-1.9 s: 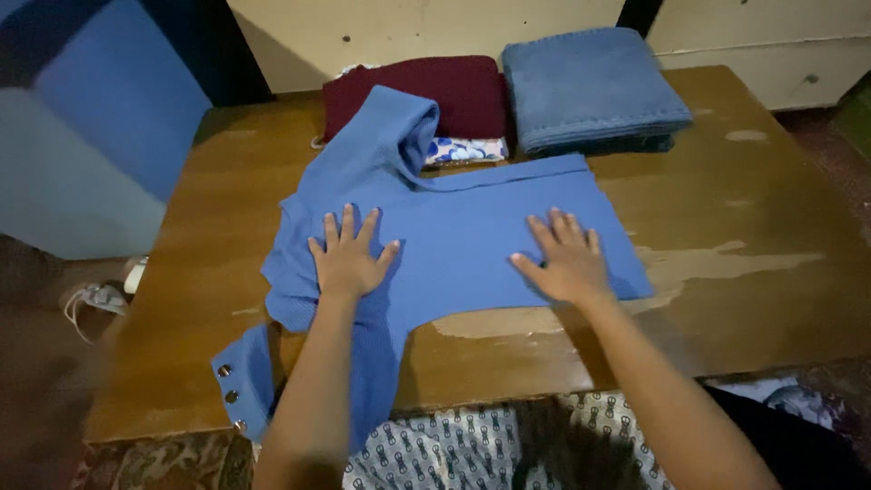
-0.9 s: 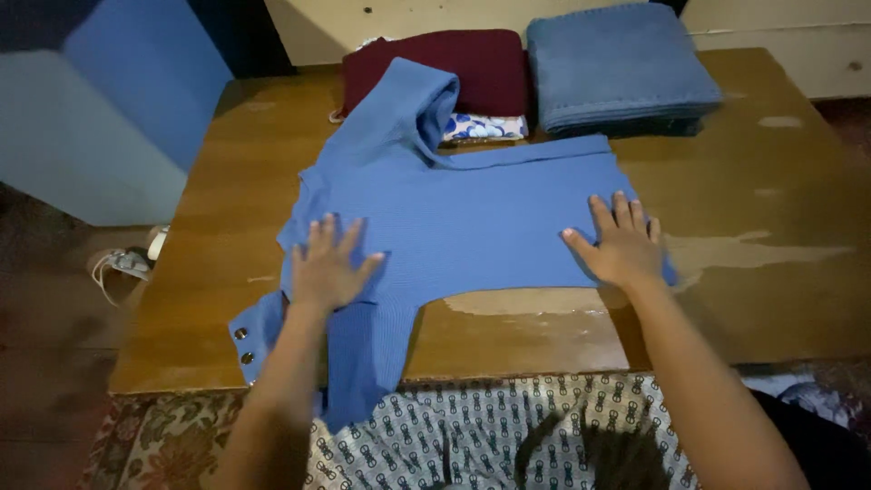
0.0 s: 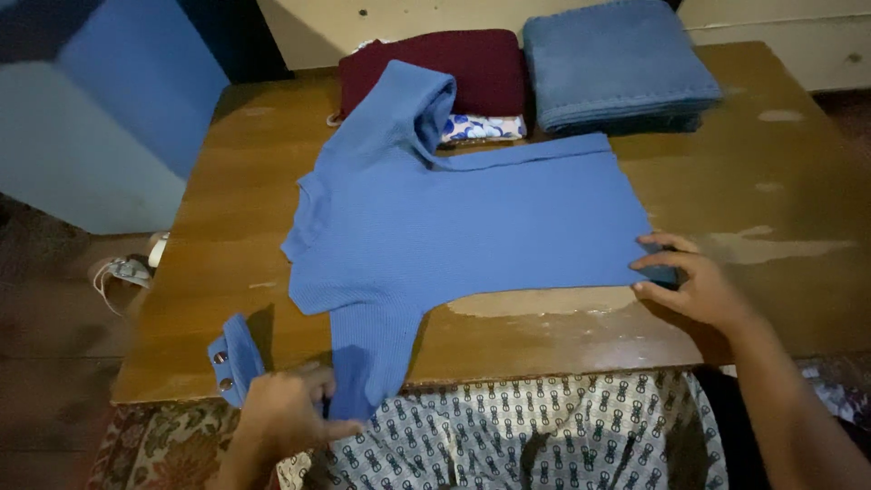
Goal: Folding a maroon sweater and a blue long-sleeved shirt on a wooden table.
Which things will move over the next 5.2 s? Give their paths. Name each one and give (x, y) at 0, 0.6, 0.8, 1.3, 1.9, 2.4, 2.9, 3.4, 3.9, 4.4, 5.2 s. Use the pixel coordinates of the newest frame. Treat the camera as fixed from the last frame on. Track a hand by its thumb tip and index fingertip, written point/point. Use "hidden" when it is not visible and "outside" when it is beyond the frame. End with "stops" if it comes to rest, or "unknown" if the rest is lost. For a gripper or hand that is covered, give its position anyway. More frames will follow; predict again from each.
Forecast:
blue long-sleeved shirt: (442, 229) (434, 206) (439, 205) (444, 207) (441, 206) (448, 229) (452, 241) (446, 236) (458, 232) (443, 240) (442, 239)
left hand: (360, 431)/(323, 402) (278, 226)/(280, 220) (288, 166)/(289, 168) (364, 203)/(344, 178) (412, 231)/(391, 193) (412, 255)/(393, 214) (340, 262)/(309, 237) (289, 223)/(286, 234) (326, 167)/(357, 166) (359, 276)/(328, 234) (310, 284)/(311, 258)
right hand: (637, 293)/(634, 270) (628, 199)/(630, 193) (609, 179)/(612, 173) (583, 201)/(608, 170) (524, 219)/(544, 182) (541, 254)/(562, 211) (546, 259)/(567, 217) (488, 253)/(498, 218) (380, 239)/(375, 224) (502, 104)/(491, 108) (608, 215)/(613, 221)

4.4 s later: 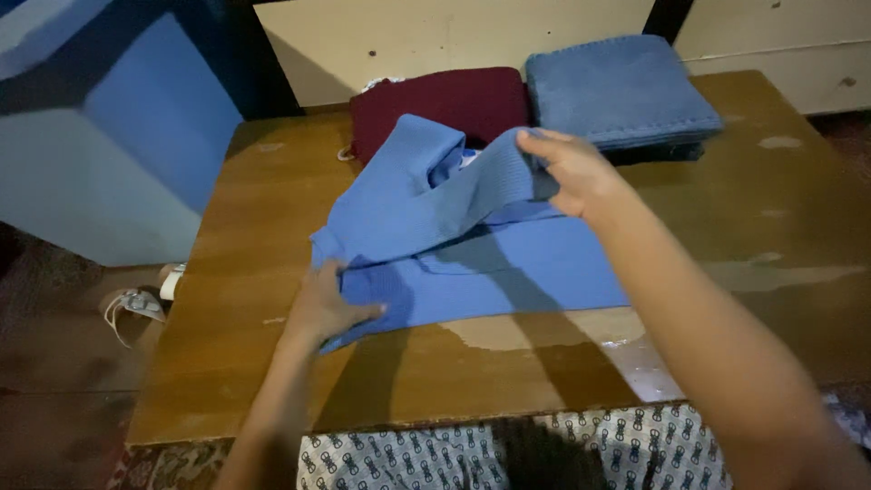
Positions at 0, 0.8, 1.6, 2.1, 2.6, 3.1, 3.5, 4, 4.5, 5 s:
left hand: (380, 302)/(349, 261) (331, 310)/(332, 285) (387, 289)/(369, 256) (445, 270)/(429, 238) (439, 277)/(424, 245) (441, 299)/(423, 261) (460, 271)/(441, 237) (465, 272)/(437, 230) (374, 214)/(351, 188) (337, 208)/(339, 206)
right hand: (521, 134)/(508, 138) (624, 237)/(629, 243) (563, 242)/(587, 214) (519, 265)/(540, 225) (571, 267)/(597, 227) (581, 282)/(603, 241) (477, 285)/(475, 251) (560, 234)/(570, 201) (593, 209)/(586, 181) (607, 197)/(610, 191)

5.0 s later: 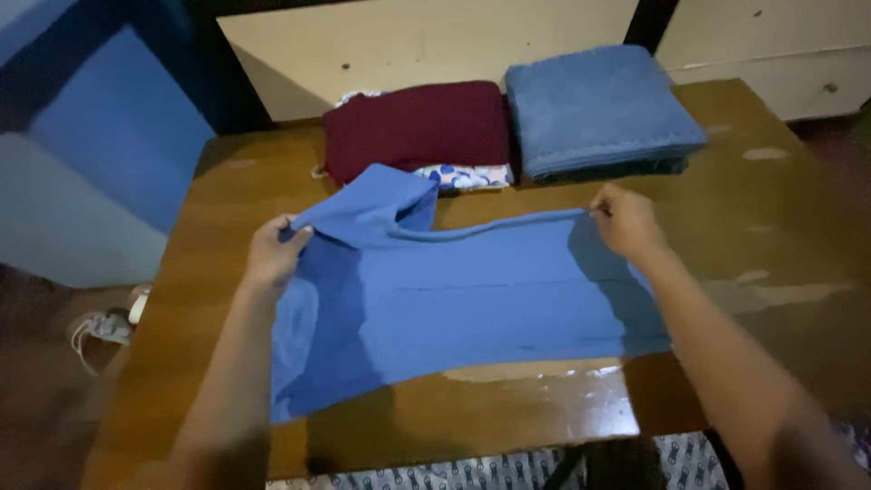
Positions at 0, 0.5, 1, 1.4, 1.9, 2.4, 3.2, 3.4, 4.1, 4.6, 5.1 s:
blue long-sleeved shirt: (456, 297) (452, 318) (457, 315) (466, 326) (453, 332) (464, 329) (468, 323) (470, 323) (473, 324) (472, 326) (474, 332)
left hand: (312, 229)/(314, 226) (302, 317)/(297, 300) (334, 264)/(326, 271) (349, 278)/(344, 280) (357, 320)/(357, 306) (361, 326)/(353, 303) (339, 327)/(342, 322) (355, 328)/(345, 310) (357, 329)/(383, 301) (384, 334)/(392, 314) (381, 352)/(387, 320)
right hand: (596, 213)/(599, 207) (628, 274)/(622, 267) (502, 256)/(503, 251) (412, 205)/(393, 230) (390, 192)/(370, 216) (453, 149)/(429, 149) (655, 253)/(653, 243) (647, 250)/(631, 259) (652, 293)/(660, 273) (626, 275)/(644, 276) (662, 261)/(673, 250)

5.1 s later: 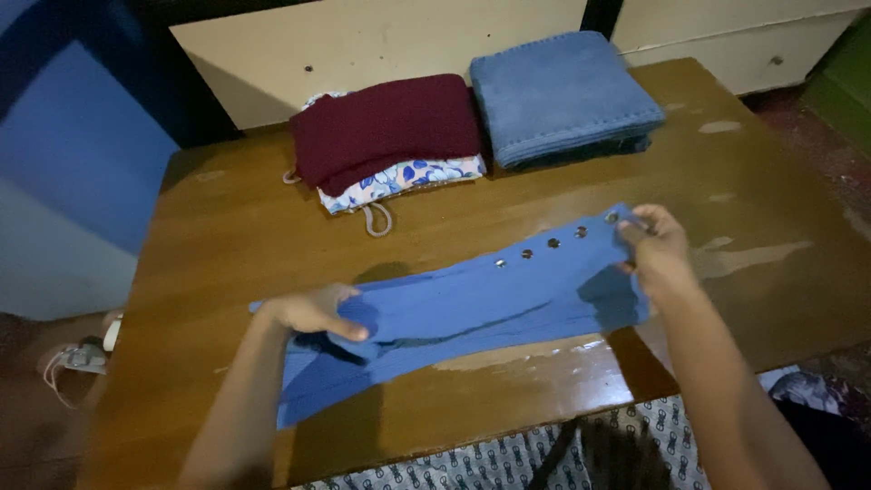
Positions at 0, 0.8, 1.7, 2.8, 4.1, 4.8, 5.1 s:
blue long-sleeved shirt: (452, 310) (443, 306) (451, 304) (451, 304) (479, 298) (449, 283) (434, 282)
left hand: (363, 336)/(368, 307) (278, 289)/(282, 281) (430, 287)/(397, 258) (344, 295)/(289, 279) (488, 245)/(473, 228) (421, 259)/(429, 266) (397, 262)/(403, 256)
right hand: (621, 226)/(630, 215) (532, 269)/(548, 230) (455, 287)/(464, 241) (584, 251)/(650, 230) (625, 214)/(632, 209) (416, 328)/(420, 307) (412, 364)/(409, 324)

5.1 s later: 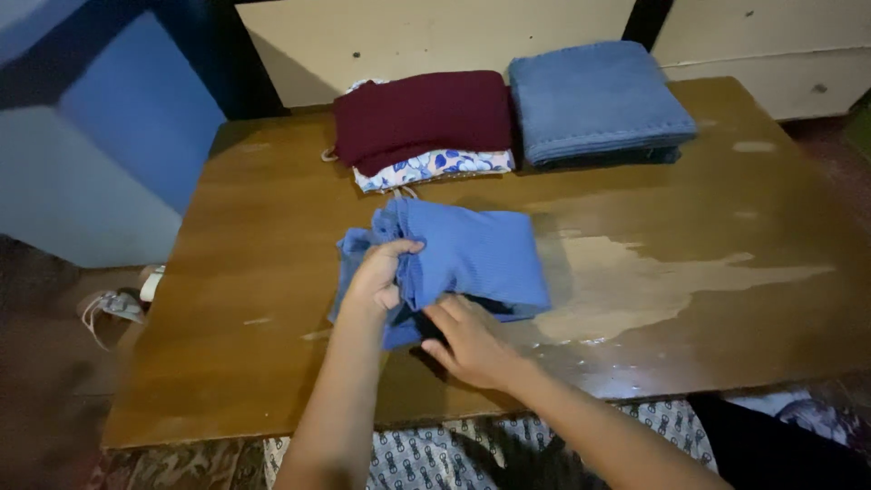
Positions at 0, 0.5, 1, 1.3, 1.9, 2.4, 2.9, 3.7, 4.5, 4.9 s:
blue long-sleeved shirt: (456, 265) (447, 278) (434, 284) (444, 282) (444, 282) (444, 282) (444, 282) (444, 282) (448, 286) (456, 289)
left hand: (420, 245)/(426, 241) (387, 280)/(390, 263) (359, 305)/(347, 275) (436, 278)/(413, 245) (438, 287)/(405, 254) (432, 291)/(406, 253) (438, 288)/(408, 254) (451, 283)/(391, 252) (414, 294)/(393, 286) (395, 280)/(402, 281)
right hand: (427, 341)/(427, 304) (476, 314)/(477, 295) (502, 304)/(494, 293) (447, 267)/(446, 236) (522, 249)/(547, 229) (429, 280)/(437, 244) (491, 253)/(512, 226) (492, 255)/(517, 227) (494, 266)/(515, 268) (518, 262)/(509, 266)

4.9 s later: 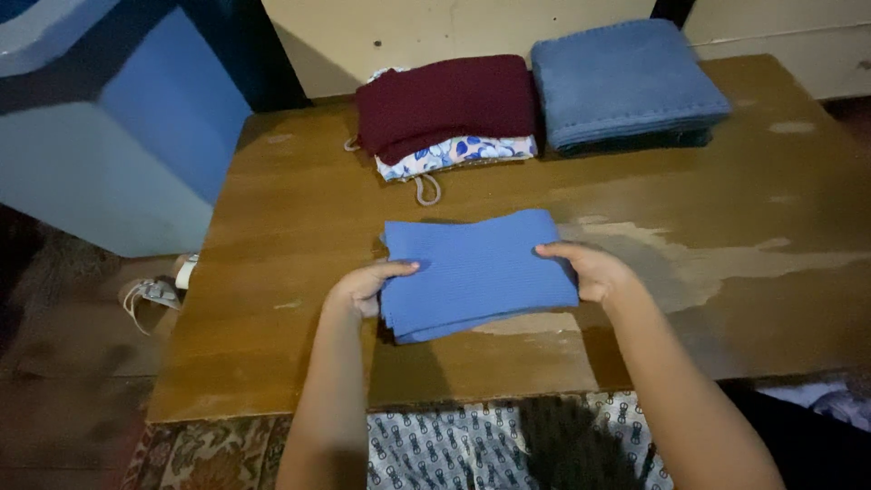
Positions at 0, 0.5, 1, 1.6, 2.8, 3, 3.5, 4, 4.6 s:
blue long-sleeved shirt: (476, 275) (474, 276) (472, 271) (450, 116) (442, 92) stops
left hand: (416, 265)/(422, 267) (410, 273)/(416, 260) (405, 269)/(413, 251) (383, 118)/(390, 100) (446, 69)/(438, 45) (446, 73)/(436, 50) (429, 104)/(398, 80) (454, 183)/(426, 153) (466, 218)/(442, 192)
right hand: (538, 248)/(529, 253) (547, 252)/(534, 259) (539, 249)/(529, 252) (522, 92)/(512, 84) (451, 68)/(454, 37) (460, 76)/(479, 42) (477, 98)/(512, 57) (468, 181)/(489, 144) (478, 213)/(496, 184)

